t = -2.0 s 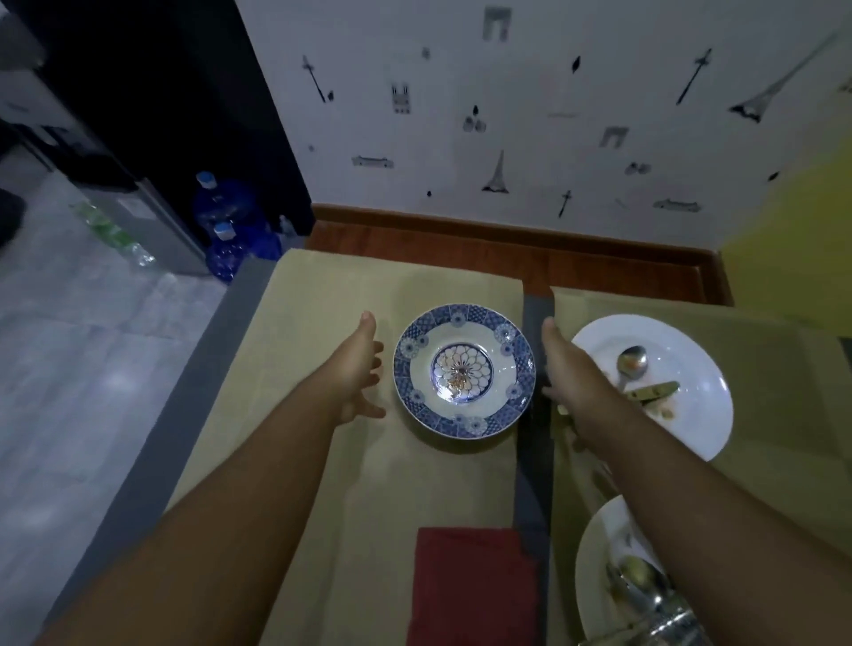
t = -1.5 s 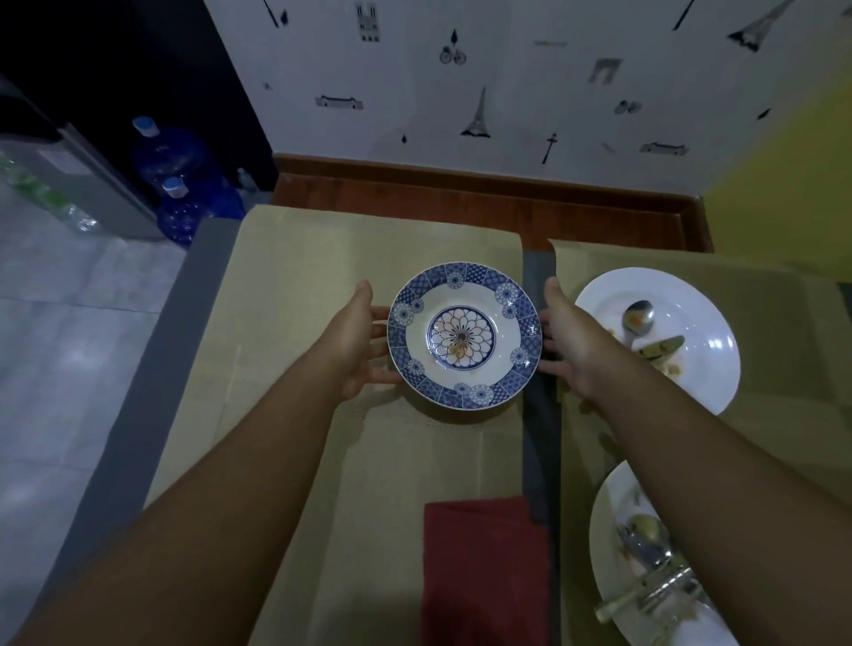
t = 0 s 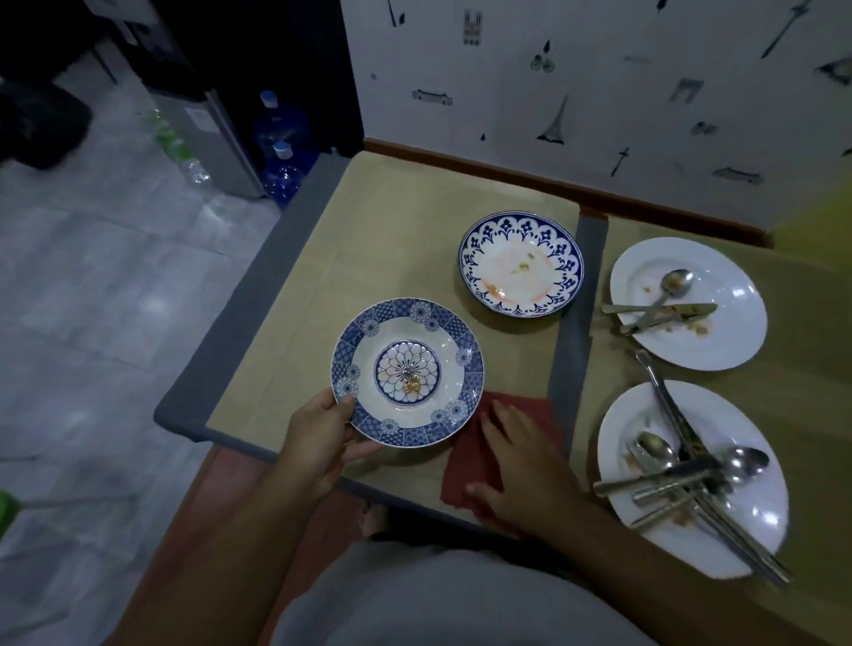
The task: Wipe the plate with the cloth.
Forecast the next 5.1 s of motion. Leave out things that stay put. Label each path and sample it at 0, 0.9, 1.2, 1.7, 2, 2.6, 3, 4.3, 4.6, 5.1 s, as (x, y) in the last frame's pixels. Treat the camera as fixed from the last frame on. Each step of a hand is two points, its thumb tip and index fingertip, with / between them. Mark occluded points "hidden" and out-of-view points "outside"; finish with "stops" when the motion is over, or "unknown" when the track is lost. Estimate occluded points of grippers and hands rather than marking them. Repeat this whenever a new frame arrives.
blue floral-rimmed plate: (407, 372) (445, 381) (455, 379) (466, 392) (467, 387) (445, 373) (429, 350) (445, 398) (459, 411) (432, 381)
red cloth: (493, 453) (437, 367) (448, 363) (444, 382) (436, 422) (433, 423) (435, 410) (442, 358) (436, 409) (447, 394)
left hand: (354, 397)/(365, 388) (382, 397)/(399, 387) (387, 393)/(405, 383) (398, 397)/(416, 391) (398, 398)/(415, 389) (375, 383)/(396, 374) (359, 361)/(376, 357) (384, 381)/(410, 380) (385, 391)/(415, 386) (364, 376)/(389, 371)
right hand: (464, 482)/(482, 406) (437, 395)/(433, 353) (428, 399)/(420, 357) (461, 389)/(432, 379) (447, 437)/(421, 426) (454, 435)/(421, 398) (449, 439)/(425, 405) (453, 393)/(425, 341) (459, 457)/(407, 420) (458, 437)/(424, 381)

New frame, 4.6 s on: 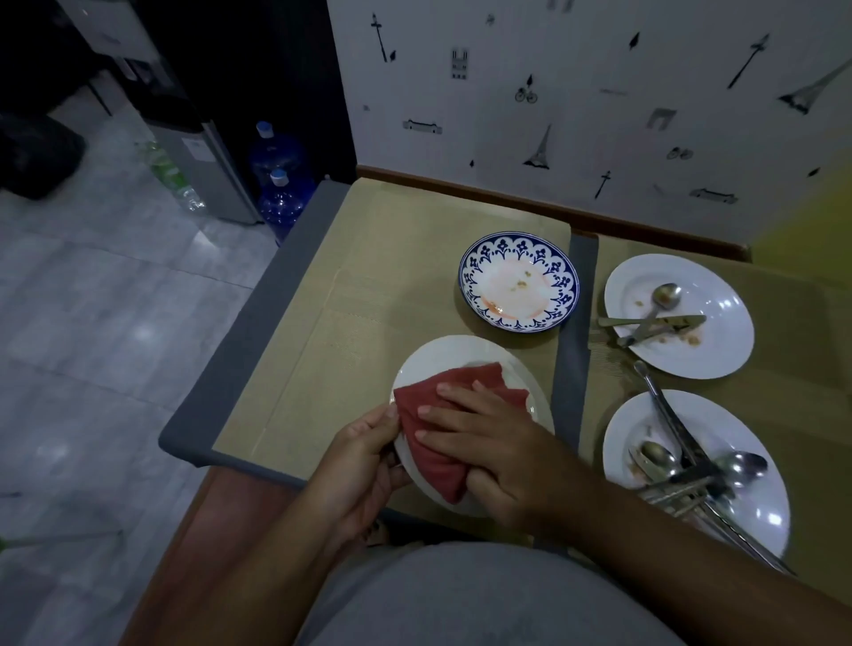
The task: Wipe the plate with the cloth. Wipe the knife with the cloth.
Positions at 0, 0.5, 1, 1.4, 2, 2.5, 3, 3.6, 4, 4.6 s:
blue floral-rimmed plate: (470, 424) (441, 396) (394, 347) (329, 352) (332, 376) stops
red cloth: (450, 421) (459, 406) (460, 360) (442, 381) (441, 403) (572, 420) (765, 520) (774, 518) (695, 478) (699, 485)
steel table knife: (674, 484) (674, 484) (674, 484) (674, 484) (674, 484) (674, 484) (683, 484) (679, 480) (661, 474) (697, 493)
left hand: (398, 406)/(426, 400) (376, 392)/(400, 387) (364, 378)/(377, 363) (305, 396)/(320, 387) (320, 447)/(331, 421) (509, 436)/(516, 404) (657, 484)/(649, 469) (627, 486)/(629, 500) (630, 476)/(648, 496) (649, 495)/(688, 507)
right hand: (474, 467)/(422, 432) (471, 448)/(437, 394) (486, 365)/(457, 347) (459, 369)/(458, 388) (462, 401)/(443, 391) (593, 439)/(570, 395) (794, 547)/(772, 485) (795, 537)/(778, 487) (722, 503)/(697, 453) (705, 511)/(686, 487)

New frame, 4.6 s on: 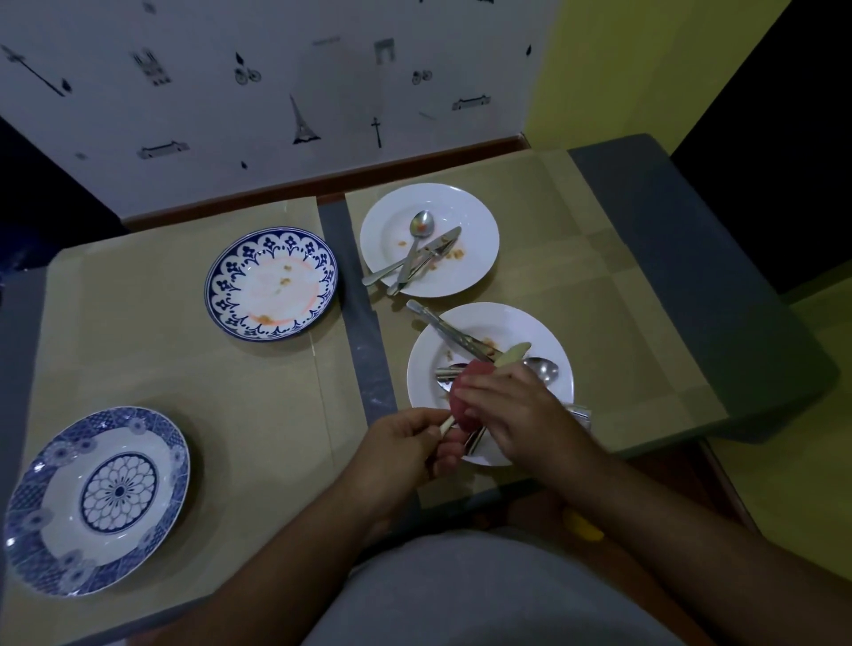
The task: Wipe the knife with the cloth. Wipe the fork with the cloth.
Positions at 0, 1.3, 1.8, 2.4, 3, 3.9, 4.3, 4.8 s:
red cloth: (470, 393) (468, 373) (439, 377) (365, 361) (281, 448) (279, 448) (397, 394) (529, 385)
steel table knife: (469, 402) (451, 429) (428, 428) (333, 436) (257, 458) (237, 460) (240, 467) (240, 467)
steel fork: (478, 436) (478, 436) (478, 436) (478, 436) (478, 436) (478, 436) (489, 416) (501, 393)
left hand: (436, 427)/(465, 420) (438, 459)/(456, 443) (422, 447)/(441, 433) (330, 472)/(336, 463) (252, 488)/(247, 487) (260, 507)/(251, 451) (379, 438)/(382, 406) (494, 419)/(485, 417)
right hand: (482, 412)/(461, 401) (484, 394)/(470, 403) (463, 399)/(435, 383) (379, 367)/(369, 380) (305, 451)/(274, 442) (301, 460)/(272, 444) (414, 407)/(402, 401) (549, 402)/(527, 379)

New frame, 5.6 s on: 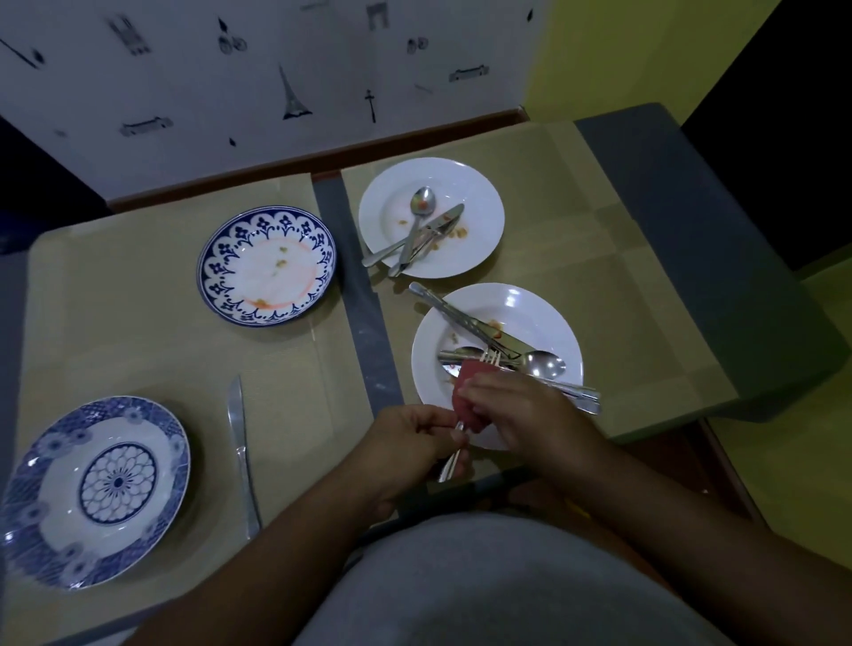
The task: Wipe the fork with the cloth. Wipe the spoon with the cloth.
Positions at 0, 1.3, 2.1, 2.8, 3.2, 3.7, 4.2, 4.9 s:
red cloth: (471, 394) (443, 374) (414, 363) (312, 434) (308, 437) (307, 437) (423, 390) (545, 367)
steel fork: (466, 420) (434, 414) (398, 443) (290, 443) (287, 446) (291, 442) (290, 435) (290, 435)
left hand: (458, 440)/(471, 434) (420, 421)/(444, 409) (399, 448)/(409, 438) (291, 456)/(290, 445) (286, 466)/(287, 441) (299, 476)/(285, 416) (399, 411)/(403, 379) (481, 358)/(485, 356)
right hand: (480, 418)/(471, 420) (458, 399)/(447, 398) (433, 375)/(415, 386) (330, 436)/(312, 431) (322, 435)/(309, 437) (318, 437)/(305, 444) (432, 399)/(431, 404) (558, 369)/(542, 368)

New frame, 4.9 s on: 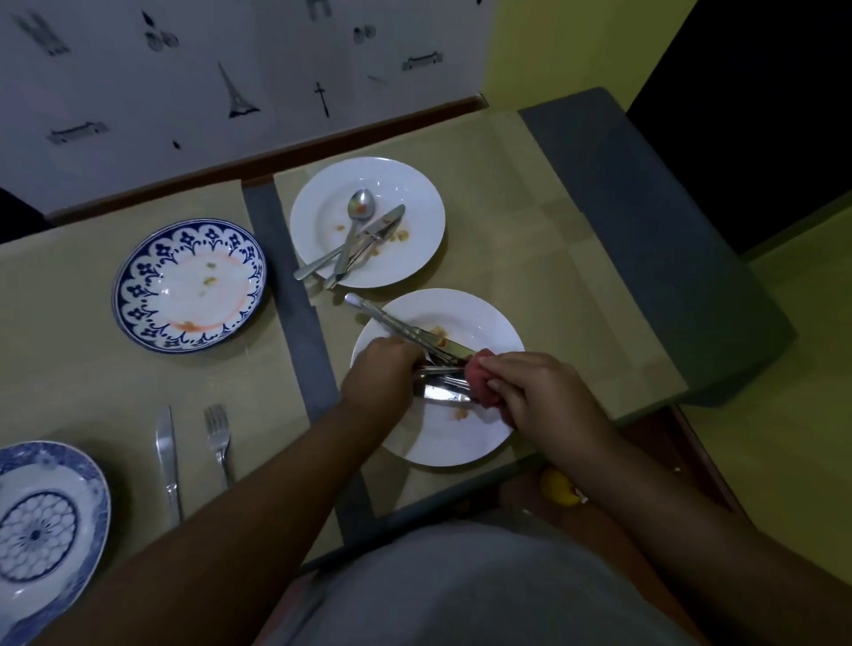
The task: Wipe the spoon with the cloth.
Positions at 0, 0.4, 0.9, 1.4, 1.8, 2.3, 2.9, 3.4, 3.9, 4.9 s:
red cloth: (482, 378) (489, 371) (394, 395) (397, 367) (382, 383) (373, 391) (407, 358) (378, 390) (354, 367) (303, 435)
steel spoon: (445, 370) (434, 367) (389, 438) (371, 424) (380, 427) (379, 439) (377, 419) (372, 440) (360, 443) (305, 433)
left hand: (423, 369)/(428, 366) (407, 371)/(418, 364) (376, 442)/(401, 433) (343, 464)/(367, 448) (361, 453)/(377, 442) (362, 448)/(383, 432) (348, 437)/(369, 419) (356, 437)/(368, 424) (332, 467)/(343, 459) (272, 460)/(275, 454)
right hand: (495, 379)/(478, 379) (495, 369)/(477, 352) (399, 427)/(382, 422) (404, 369)/(384, 363) (395, 389)/(375, 385) (397, 421)/(361, 416) (413, 359)/(401, 359) (399, 412)/(371, 404) (371, 393)/(352, 395) (321, 440)/(309, 441)

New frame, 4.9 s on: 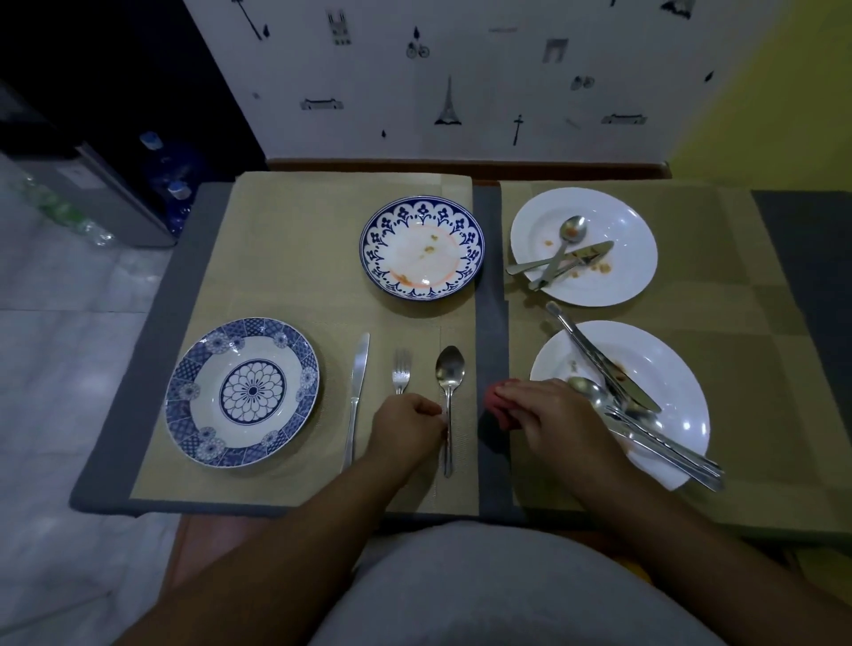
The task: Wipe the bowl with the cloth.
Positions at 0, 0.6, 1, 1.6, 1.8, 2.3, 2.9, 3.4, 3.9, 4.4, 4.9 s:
red cloth: (501, 402) (443, 287) (418, 237) (416, 243) (422, 279) (402, 346) (438, 361) (402, 378) (398, 357) (402, 387) (419, 329)
steel spoon: (449, 406) (457, 452) stops
white bowl with navy pattern: (422, 248) (422, 248) (416, 243) (410, 282) (432, 311) (452, 355) (428, 362) (444, 363) (450, 362) (449, 355) (459, 364)
left hand: (445, 414)/(443, 411) (383, 305)/(386, 301) (386, 271)/(385, 271) (365, 316)/(376, 306) (380, 345)/(394, 337) (384, 363)/(402, 358) (366, 375)/(379, 364) (377, 366)/(393, 362) (382, 369)/(399, 366) stops
right hand: (514, 413)/(504, 410) (451, 287)/(439, 278) (425, 234)/(417, 237) (420, 238)/(407, 233) (432, 290)/(409, 276) (407, 373)/(380, 351) (441, 378)/(422, 370) (409, 408)/(386, 359) (398, 378)/(390, 350) (405, 412)/(385, 380) (422, 358)/(404, 321)

